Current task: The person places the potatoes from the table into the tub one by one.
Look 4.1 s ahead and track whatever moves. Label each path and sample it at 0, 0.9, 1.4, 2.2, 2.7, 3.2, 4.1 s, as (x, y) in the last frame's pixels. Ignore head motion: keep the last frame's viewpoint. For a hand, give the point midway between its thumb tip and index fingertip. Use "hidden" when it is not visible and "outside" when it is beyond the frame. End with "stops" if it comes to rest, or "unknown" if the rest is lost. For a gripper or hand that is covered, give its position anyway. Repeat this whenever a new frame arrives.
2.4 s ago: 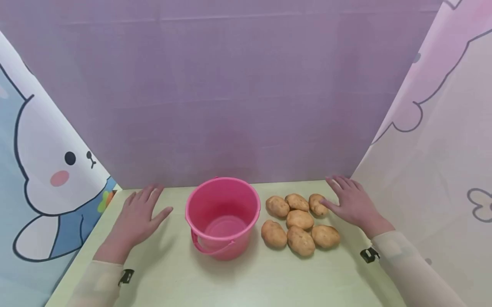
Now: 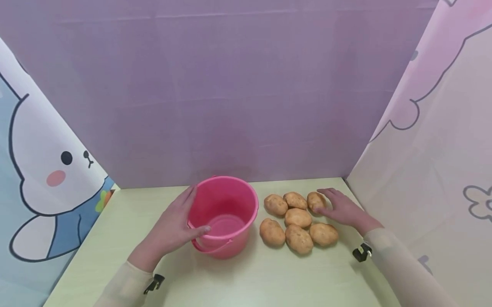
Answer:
light brown potato: (316, 203) (315, 203) (317, 201) (311, 188) (295, 182) (280, 180) (254, 183)
right hand: (315, 200) (308, 203) (311, 204) (304, 189) (287, 183) (271, 181) (244, 187)

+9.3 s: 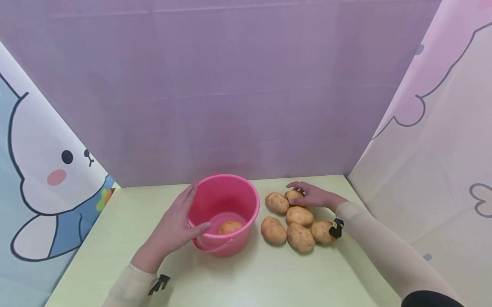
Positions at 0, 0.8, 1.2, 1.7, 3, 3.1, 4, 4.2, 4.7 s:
light brown potato: (295, 198) (294, 199) (295, 198) (297, 192) (292, 177) (291, 176) (272, 173) (268, 173) (255, 175)
right hand: (288, 194) (286, 197) (288, 196) (290, 192) (284, 178) (282, 177) (262, 175) (259, 176) (246, 178)

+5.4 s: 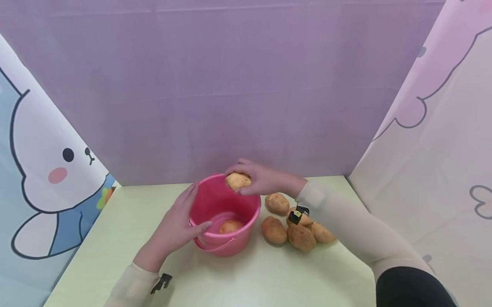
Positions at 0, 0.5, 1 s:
light brown potato: (238, 182) (231, 187) (228, 190)
right hand: (228, 186) (222, 190) (218, 194)

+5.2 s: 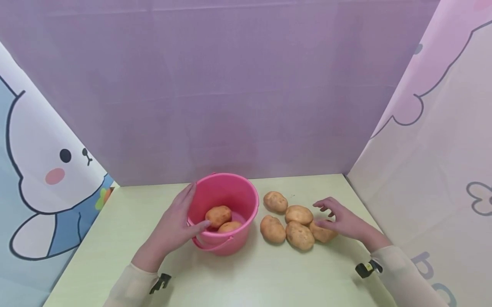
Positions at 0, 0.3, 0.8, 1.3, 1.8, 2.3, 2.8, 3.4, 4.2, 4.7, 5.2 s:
light brown potato: (323, 231) (323, 231) (323, 231) (322, 229) (322, 230) (322, 229) (323, 219) (313, 205) (294, 194) (283, 188) (267, 185)
right hand: (313, 215) (315, 219) (315, 223) (314, 228) (313, 230) (315, 231) (315, 221) (305, 206) (285, 197) (273, 191) (258, 190)

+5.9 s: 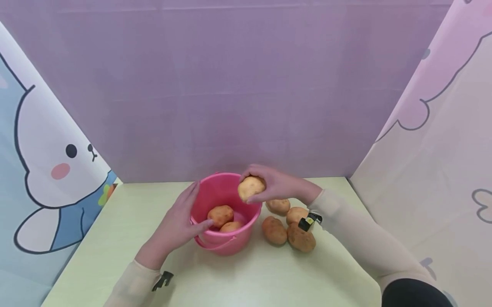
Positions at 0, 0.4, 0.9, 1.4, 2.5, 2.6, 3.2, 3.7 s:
light brown potato: (251, 188) (244, 190) (242, 191) (240, 193) (241, 213) stops
right hand: (242, 194) (235, 196) (232, 197) (229, 199) (240, 195) (243, 195) (270, 194) (284, 199)

